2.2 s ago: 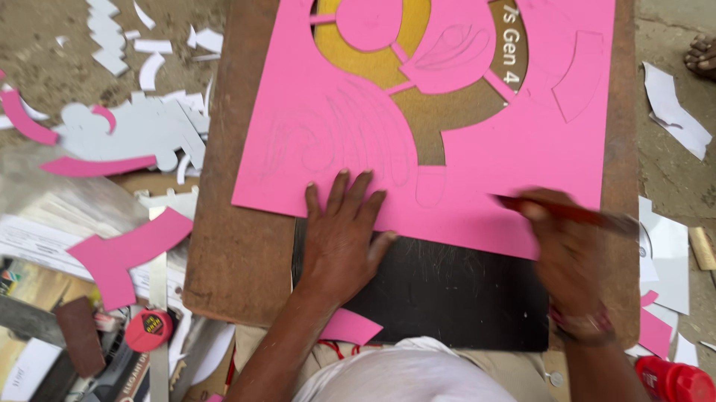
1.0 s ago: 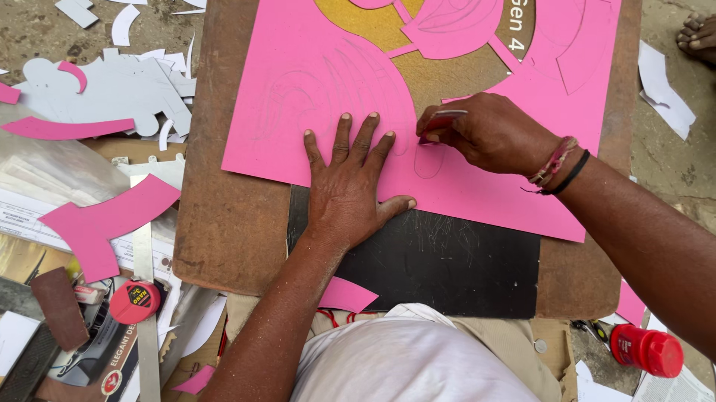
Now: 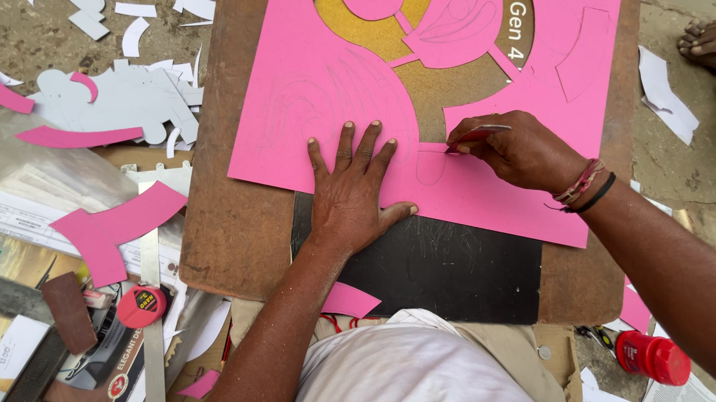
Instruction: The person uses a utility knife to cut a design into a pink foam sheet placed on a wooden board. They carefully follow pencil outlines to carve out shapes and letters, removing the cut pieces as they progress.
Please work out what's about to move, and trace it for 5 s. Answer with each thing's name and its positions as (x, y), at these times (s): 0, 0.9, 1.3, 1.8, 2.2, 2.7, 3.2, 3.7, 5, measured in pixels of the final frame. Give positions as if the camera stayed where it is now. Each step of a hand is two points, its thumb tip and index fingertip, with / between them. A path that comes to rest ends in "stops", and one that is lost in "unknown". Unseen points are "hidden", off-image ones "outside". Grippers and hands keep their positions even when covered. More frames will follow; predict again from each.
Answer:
red utility knife: (478, 135) (459, 129) (442, 129) (465, 131) (498, 117) (515, 125) (512, 121) (499, 114) (496, 138)
left hand: (417, 215)/(391, 143) (418, 216)/(391, 143) (419, 216)/(394, 144) (418, 216)/(393, 145) (420, 216)/(395, 139) (450, 198)/(421, 131) (442, 195)/(421, 134) stops
right hand: (465, 151)/(452, 142) (437, 147)/(430, 138) (436, 147)/(425, 142) (457, 149)/(446, 145) (476, 131)/(467, 132) (485, 129)/(478, 127) (484, 124)/(476, 124) (477, 124)/(470, 124) (474, 151)/(468, 154)

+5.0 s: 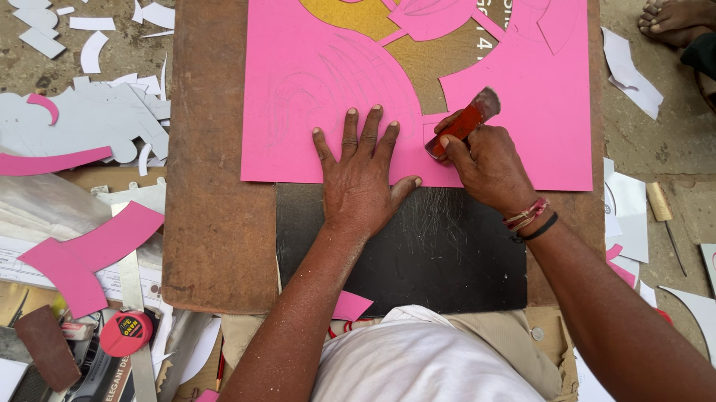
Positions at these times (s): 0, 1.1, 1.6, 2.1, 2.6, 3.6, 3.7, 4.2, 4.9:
red utility knife: (464, 123) (458, 127) (459, 133) (547, 126) (518, 108) (507, 110) (508, 114) (509, 130) (507, 143)
left hand: (417, 186)/(391, 125) (418, 185)/(393, 125) (418, 184)/(392, 123) (426, 181)/(400, 121) (434, 182)/(407, 118) (432, 184)/(416, 119) stops
right hand: (443, 138)/(439, 140) (451, 145)/(464, 158) (454, 151)/(435, 144) (506, 131)/(498, 125) (490, 111)/(483, 107) (482, 118)/(475, 117) (482, 120)/(473, 121) (482, 133)/(470, 137) (479, 144)/(470, 145)

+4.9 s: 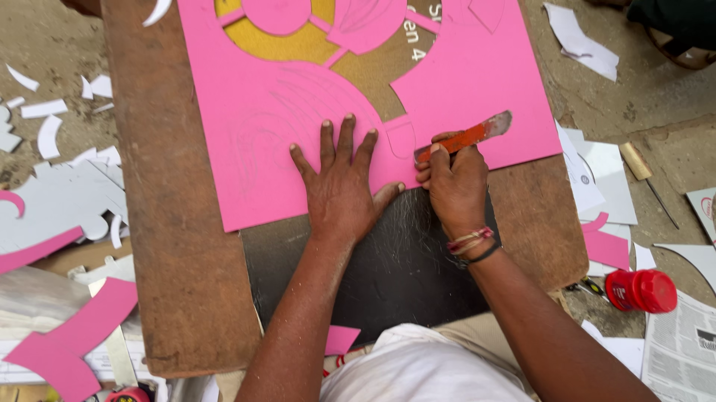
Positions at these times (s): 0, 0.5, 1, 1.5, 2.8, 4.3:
red utility knife: (463, 138) (461, 107) (447, 100) (453, 111) (586, 117) (397, 186)
large pink foam sheet: (373, 92) (373, 92) (373, 92) (373, 92) (373, 92) (386, 73)
left hand: (401, 193)/(370, 134) (400, 192)/(369, 133) (401, 192)/(370, 133) (401, 192)/(369, 135) (402, 195)/(368, 135) (126, 131)/(97, 98)
right hand: (436, 146)/(429, 148) (436, 113)/(429, 110) (428, 112)/(423, 110) (434, 125)/(428, 129) (553, 110)/(543, 113) (372, 201)/(365, 195)

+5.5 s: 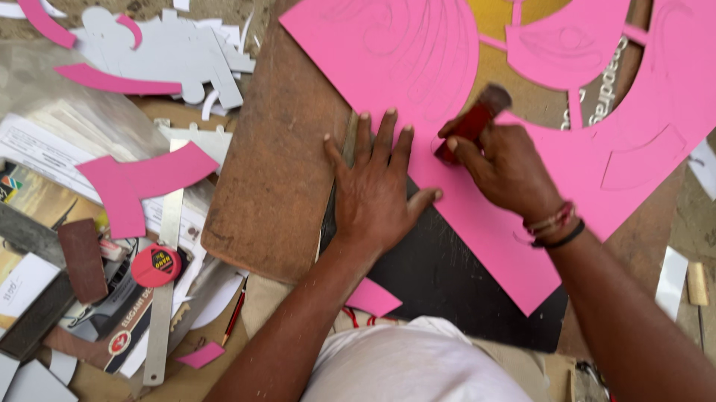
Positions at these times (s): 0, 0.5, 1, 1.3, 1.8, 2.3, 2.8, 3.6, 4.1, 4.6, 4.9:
red utility knife: (474, 123) (462, 130) (462, 139) (471, 150) (491, 133) (485, 126) (458, 143) (465, 208) (496, 164) (511, 150) (545, 160)
right hand: (450, 142)/(447, 141) (451, 153)/(479, 175) (455, 157)/(450, 152) (461, 164)/(450, 156) (464, 152)/(459, 147) (459, 146)/(453, 142) (451, 160)/(445, 154) (455, 188)/(450, 174) (474, 159)/(470, 149) (487, 145)/(478, 139) (514, 149)/(502, 143)

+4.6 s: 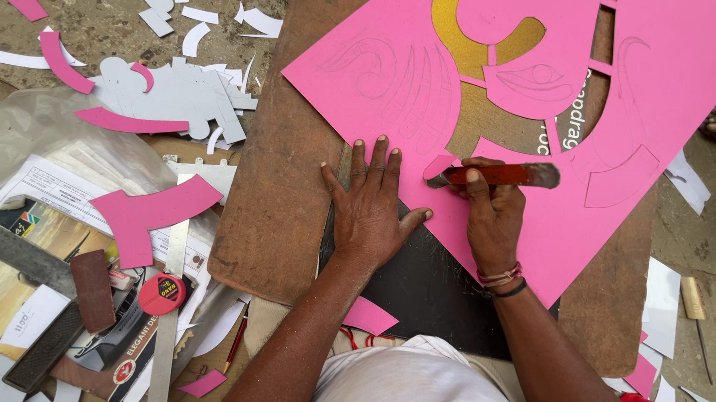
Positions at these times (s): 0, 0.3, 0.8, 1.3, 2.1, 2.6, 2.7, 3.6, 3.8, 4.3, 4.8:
red utility knife: (494, 175) (526, 184) (528, 206) (553, 204) (559, 241) (553, 258) (547, 255) (575, 281) (605, 284) (538, 248) (526, 238)
large pink foam sheet: (509, 117) (509, 117) (579, 101) (569, 88) (553, 121) stops
small rounded pink foam cutout: (439, 166) (448, 179) (448, 179) (448, 179) (448, 179) (448, 179) (448, 179) (469, 233) (526, 375) stops
left hand: (431, 217)/(392, 154) (428, 216)/(394, 155) (357, 97)/(330, 52) (317, 102)/(300, 95) (441, 247)/(432, 198) (444, 252)/(449, 206) (447, 255)/(452, 206) (470, 268)/(466, 232) (504, 347)/(508, 305) (453, 277)/(451, 219) (453, 282)/(453, 220)
right hand: (472, 171)/(464, 166) (497, 175)/(486, 169) (504, 198)/(494, 188) (529, 201)/(518, 189) (528, 233)/(517, 224) (525, 242)/(518, 229) (520, 243)/(515, 232) (549, 267)/(545, 252) (574, 264)/(566, 252) (511, 246)/(505, 236) (498, 243)/(490, 236)

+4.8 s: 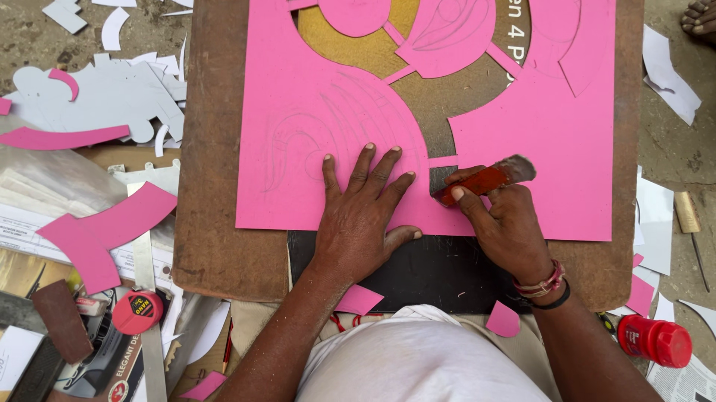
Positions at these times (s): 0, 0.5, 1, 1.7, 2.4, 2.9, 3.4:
red utility knife: (484, 181) (475, 173) (458, 178) (481, 200) (568, 217) (522, 194) (511, 189)
left hand: (418, 239)/(408, 175) (418, 239)/(408, 176) (420, 237)/(408, 175) (419, 237)/(410, 175) (464, 249)/(458, 194) (435, 214)/(438, 182) (447, 232)/(444, 182)
right hand: (456, 191)/(449, 185) (450, 193)/(456, 197) (449, 194)/(478, 212) (482, 199)/(461, 188) (534, 211)/(527, 199) (494, 192)/(486, 185) (484, 188)/(477, 182)

